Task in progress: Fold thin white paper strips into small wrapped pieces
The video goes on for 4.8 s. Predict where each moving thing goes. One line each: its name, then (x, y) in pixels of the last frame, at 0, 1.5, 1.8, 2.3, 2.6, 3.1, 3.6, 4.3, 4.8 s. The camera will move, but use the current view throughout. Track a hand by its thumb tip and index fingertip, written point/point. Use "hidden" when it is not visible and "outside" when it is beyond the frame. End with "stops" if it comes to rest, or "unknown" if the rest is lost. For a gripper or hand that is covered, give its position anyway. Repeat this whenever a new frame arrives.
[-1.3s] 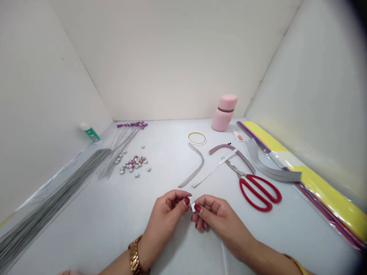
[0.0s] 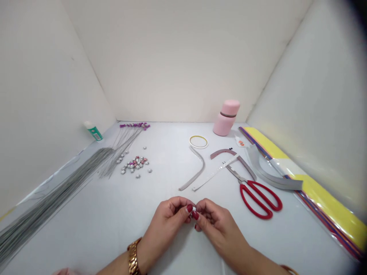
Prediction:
small folded silver-white paper star: (193, 210) (189, 204) (190, 204) (190, 202) (190, 203) (190, 205) stops
left hand: (194, 207)/(197, 213) (191, 204)/(191, 202) (191, 204)/(192, 201) (190, 201)/(190, 199) (190, 202)/(190, 200) (192, 206)/(193, 204) (194, 205)/(198, 207) (192, 205)/(194, 205) (190, 205)/(196, 204)
right hand: (194, 213)/(195, 221) (192, 208)/(193, 207) (193, 207)/(195, 203) (194, 203)/(195, 209) (193, 203)/(197, 210) (192, 205)/(196, 212) (194, 203)/(198, 206) (193, 204)/(196, 212) (193, 201)/(195, 215)

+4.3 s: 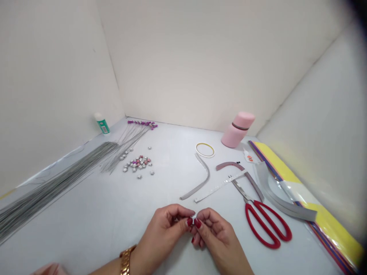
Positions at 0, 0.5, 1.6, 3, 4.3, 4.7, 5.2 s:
small folded silver-white paper star: (194, 218) (194, 220) (196, 222) (197, 224) stops
left hand: (195, 219)/(196, 218) (193, 219)/(200, 219) (198, 224)/(199, 225) (194, 218)/(201, 224) unknown
right hand: (197, 218)/(198, 227) (197, 215)/(197, 231) (196, 223)/(193, 240) (196, 228)/(193, 247) (198, 220)/(197, 240) (197, 220)/(194, 241) (199, 222)/(199, 246)

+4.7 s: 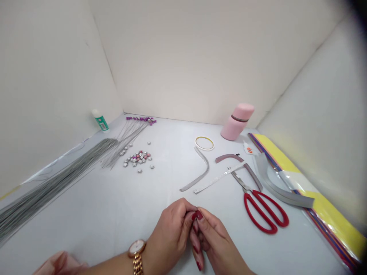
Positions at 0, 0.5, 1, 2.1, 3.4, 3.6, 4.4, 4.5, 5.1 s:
left hand: (195, 215)/(200, 222) (193, 217)/(192, 228) (193, 212)/(194, 229) (193, 214)/(192, 232) (194, 217)/(191, 232) (193, 218)/(191, 235) (194, 212)/(196, 228) stops
right hand: (196, 209)/(194, 229) (198, 211)/(198, 233) (200, 212)/(198, 234) (198, 217)/(195, 230) (201, 216)/(195, 223) (203, 219)/(194, 225) (203, 215)/(196, 221) (202, 216)/(196, 221) (203, 219)/(195, 220)

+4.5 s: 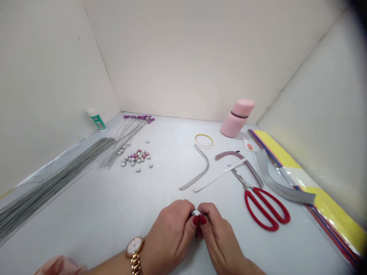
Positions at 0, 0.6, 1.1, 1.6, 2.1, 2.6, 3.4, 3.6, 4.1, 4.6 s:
small folded silver-white paper star: (197, 213) (197, 215) (197, 212) (197, 211) (196, 210) (195, 207) (195, 205) (195, 204) (196, 207) (195, 203)
left hand: (195, 215)/(195, 228) (190, 219)/(194, 226) (193, 215)/(193, 227) (194, 214)/(193, 226) (192, 214)/(193, 224) (187, 215)/(192, 222) (188, 211)/(193, 218) (187, 212)/(193, 219) (192, 210)/(198, 222) (192, 209)/(197, 218)
right hand: (202, 215)/(196, 220) (203, 219)/(195, 219) (203, 215)/(196, 219) (203, 212)/(199, 218) (201, 213)/(195, 217) (201, 213)/(194, 213) (200, 209)/(195, 211) (200, 210)/(194, 210) (204, 212)/(192, 203) (203, 207)/(195, 206)

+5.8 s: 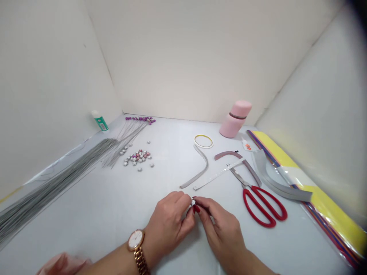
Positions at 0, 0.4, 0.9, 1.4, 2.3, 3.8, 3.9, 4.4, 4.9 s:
left hand: (190, 208)/(188, 218) (189, 209)/(189, 219) (190, 206)/(194, 212) (188, 208)/(193, 210) (189, 206)/(193, 210) (189, 206)/(198, 205) (189, 207)/(198, 207) (189, 209)/(193, 209) (187, 209)/(186, 216)

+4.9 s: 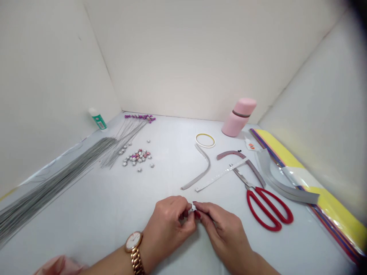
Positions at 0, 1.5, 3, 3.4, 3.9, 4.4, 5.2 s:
left hand: (189, 212)/(188, 220) (191, 212)/(198, 211) (192, 207)/(199, 206) (191, 208)/(198, 204) (194, 210)/(200, 211) stops
right hand: (205, 213)/(193, 208) (205, 211)/(195, 204) (204, 208)/(194, 197) (205, 208)/(195, 202) (202, 209)/(194, 206) (201, 202)/(198, 216) (200, 203)/(196, 219)

